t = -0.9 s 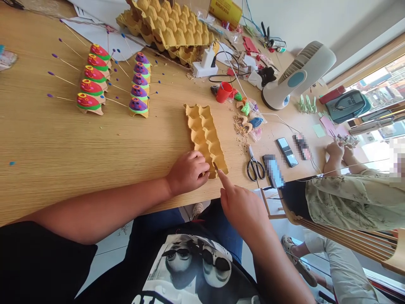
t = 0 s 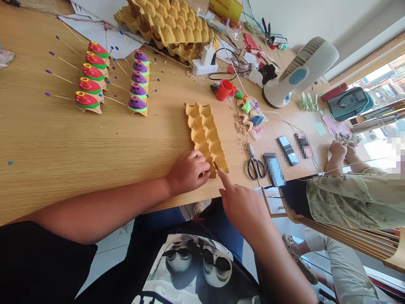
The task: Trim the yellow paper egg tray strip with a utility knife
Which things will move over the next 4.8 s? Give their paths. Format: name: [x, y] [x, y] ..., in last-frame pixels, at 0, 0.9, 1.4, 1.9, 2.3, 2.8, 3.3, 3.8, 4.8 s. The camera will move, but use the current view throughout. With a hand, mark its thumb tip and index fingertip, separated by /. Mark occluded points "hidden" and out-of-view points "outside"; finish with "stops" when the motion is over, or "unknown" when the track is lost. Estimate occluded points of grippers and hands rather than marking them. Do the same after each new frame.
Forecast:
utility knife: [218, 171] [219, 171] [222, 176] [219, 171] [218, 170] [220, 176] [223, 183] stops
right hand: [227, 194]/[223, 174] [227, 196]/[224, 175] [228, 195]/[224, 175] [228, 193]/[224, 175] [227, 193]/[224, 174] [226, 198]/[223, 177] [226, 207]/[225, 186] [230, 208]/[225, 184] [226, 204]/[224, 183]

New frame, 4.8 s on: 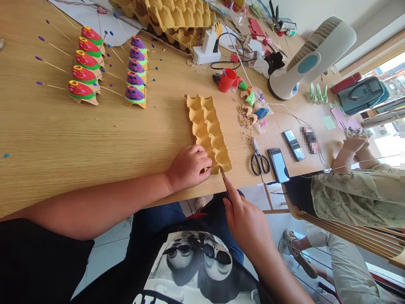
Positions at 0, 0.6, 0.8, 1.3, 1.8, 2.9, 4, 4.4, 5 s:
utility knife: [225, 178] [220, 166] [223, 174] [220, 169] [219, 168] [221, 172] [221, 174] stops
right hand: [227, 199]/[225, 178] [222, 189]/[222, 169] [225, 193]/[224, 172] [224, 192]/[223, 172] [223, 193]/[222, 172] [223, 196]/[223, 175] stops

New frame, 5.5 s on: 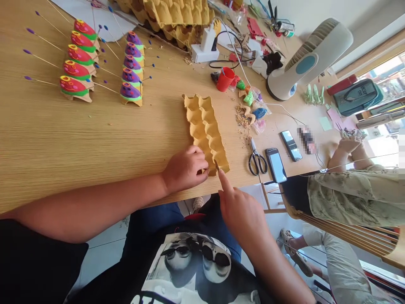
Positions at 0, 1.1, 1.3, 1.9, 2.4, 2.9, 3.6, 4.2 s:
utility knife: [218, 170] [219, 169] [221, 174] [227, 183] [224, 182] [224, 181] [225, 174] [225, 175]
right hand: [226, 198]/[222, 175] [226, 194]/[223, 172] [226, 197]/[223, 175] [232, 201]/[229, 179] [231, 204]/[226, 182] [228, 203]/[224, 181] [235, 195]/[228, 174] [235, 192]/[226, 172]

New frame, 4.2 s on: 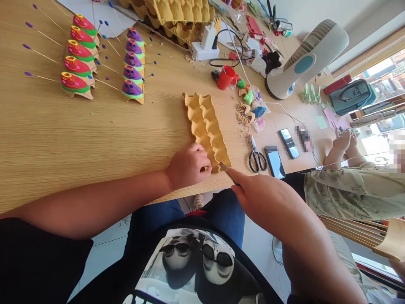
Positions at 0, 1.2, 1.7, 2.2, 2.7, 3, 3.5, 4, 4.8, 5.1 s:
utility knife: [228, 171] [239, 180] [225, 177] [224, 178] [223, 175] [221, 170] [222, 175] [220, 168] stops
right hand: [238, 188]/[228, 169] [241, 202]/[239, 180] [228, 198]/[227, 177] [228, 199]/[226, 178] [226, 198]/[225, 175] [225, 196]/[224, 173] stops

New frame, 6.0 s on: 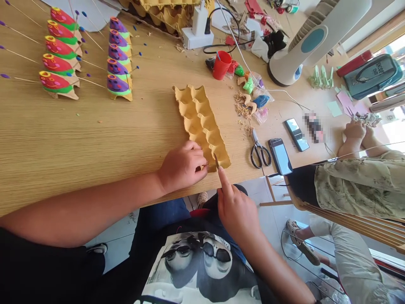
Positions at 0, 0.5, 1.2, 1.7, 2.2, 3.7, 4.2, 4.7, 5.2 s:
utility knife: [219, 168] [222, 175] [218, 167] [223, 179] [223, 176] [220, 169] [219, 166] [220, 168] [218, 165]
right hand: [223, 194]/[221, 170] [224, 197]/[222, 173] [223, 192]/[221, 170] [228, 204]/[226, 181] [227, 199]/[225, 176] [226, 198]/[223, 172] [225, 192]/[221, 169] stops

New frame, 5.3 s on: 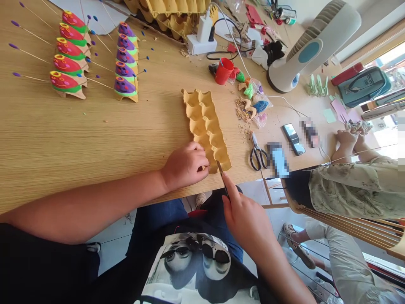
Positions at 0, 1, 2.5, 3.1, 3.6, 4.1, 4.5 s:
right hand: [225, 195]/[222, 171] [224, 198]/[223, 174] [228, 203]/[226, 180] [227, 199]/[224, 175] [228, 200]/[224, 175] [226, 200]/[223, 174] [224, 196]/[221, 170]

